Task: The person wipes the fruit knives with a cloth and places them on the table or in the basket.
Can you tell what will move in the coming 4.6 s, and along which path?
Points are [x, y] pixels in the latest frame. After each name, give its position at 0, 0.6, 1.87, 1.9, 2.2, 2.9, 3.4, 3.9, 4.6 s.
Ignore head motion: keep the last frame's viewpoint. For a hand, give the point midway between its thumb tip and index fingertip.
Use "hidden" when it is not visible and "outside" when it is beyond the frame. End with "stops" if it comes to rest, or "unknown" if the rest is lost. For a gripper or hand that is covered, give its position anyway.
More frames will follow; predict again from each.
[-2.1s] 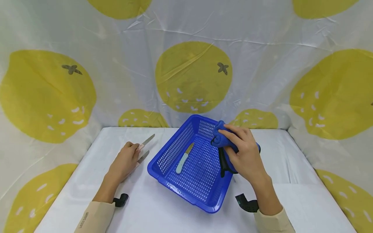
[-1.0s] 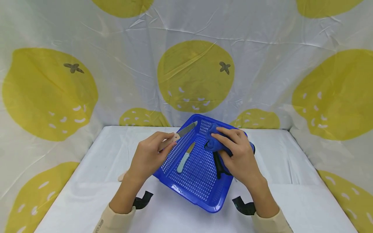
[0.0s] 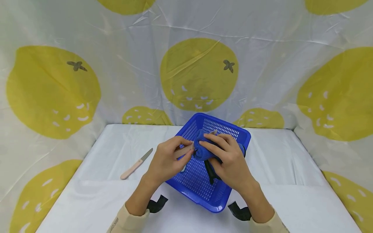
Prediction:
blue and black knife sharpener: [212, 151] [212, 150] [224, 144] [223, 144] [213, 151] [215, 149] [225, 145] [237, 141] [213, 152]
right hand: [201, 150] [203, 147] [216, 141] [215, 141] [204, 148] [205, 146] [216, 139] [228, 134] [203, 150]

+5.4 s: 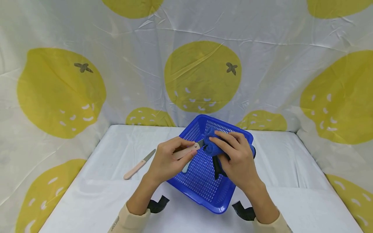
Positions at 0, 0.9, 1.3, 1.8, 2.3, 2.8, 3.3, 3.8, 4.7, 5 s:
blue and black knife sharpener: [221, 148] [238, 142] [225, 147] [214, 153] [219, 150] [231, 144] [241, 141] [224, 149] [220, 150] [225, 147]
right hand: [211, 145] [229, 135] [216, 144] [203, 153] [209, 148] [222, 139] [232, 135] [214, 146] [208, 148] [214, 144]

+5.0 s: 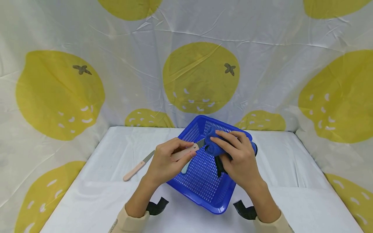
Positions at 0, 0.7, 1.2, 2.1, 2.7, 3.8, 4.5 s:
blue and black knife sharpener: [223, 147] [235, 143] [236, 143] [224, 148] [213, 153] [226, 146] [231, 143]
right hand: [212, 144] [225, 137] [227, 137] [214, 145] [199, 151] [216, 140] [223, 138]

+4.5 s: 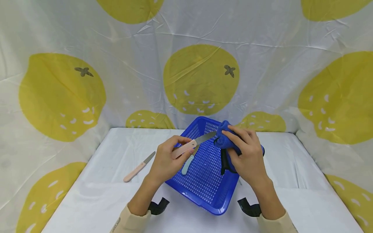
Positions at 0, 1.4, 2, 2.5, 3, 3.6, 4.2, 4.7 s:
blue and black knife sharpener: [231, 144] [217, 151] [239, 141] [234, 142] [216, 152] [214, 153] [224, 147] [240, 141]
right hand: [223, 139] [205, 148] [228, 136] [225, 138] [206, 150] [202, 151] [213, 144] [231, 135]

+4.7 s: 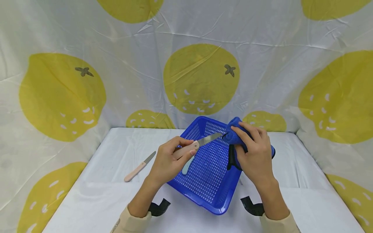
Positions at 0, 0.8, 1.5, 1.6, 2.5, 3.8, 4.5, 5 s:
blue and black knife sharpener: [241, 140] [216, 152] [216, 151] [218, 150] [243, 140] [213, 152] [227, 145] [242, 140]
right hand: [231, 135] [206, 149] [206, 148] [208, 147] [234, 133] [202, 150] [218, 140] [234, 133]

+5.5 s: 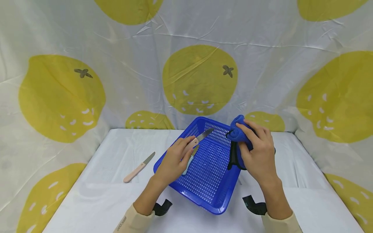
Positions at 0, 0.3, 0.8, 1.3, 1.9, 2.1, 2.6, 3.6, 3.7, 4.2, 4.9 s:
blue and black knife sharpener: [243, 140] [243, 140] [241, 141] [240, 141] [238, 142] [238, 142] [237, 143] [235, 144] [235, 143] [235, 144] [221, 149]
pink-handled fruit knife: [195, 142] [203, 164] [205, 172] stops
pink-handled fruit knife: [140, 168] [140, 168] [140, 168] [140, 168] [140, 168] [141, 166] [141, 166] [143, 150] [144, 145] [164, 134] [190, 141]
left hand: [190, 144] [192, 146] [185, 144] [163, 145] [141, 157] [138, 161] [136, 169] [139, 150] [141, 147] [160, 138] [186, 143]
right hand: [235, 132] [234, 133] [234, 133] [232, 134] [230, 135] [229, 135] [228, 136] [226, 138] [227, 138] [226, 138] [211, 145]

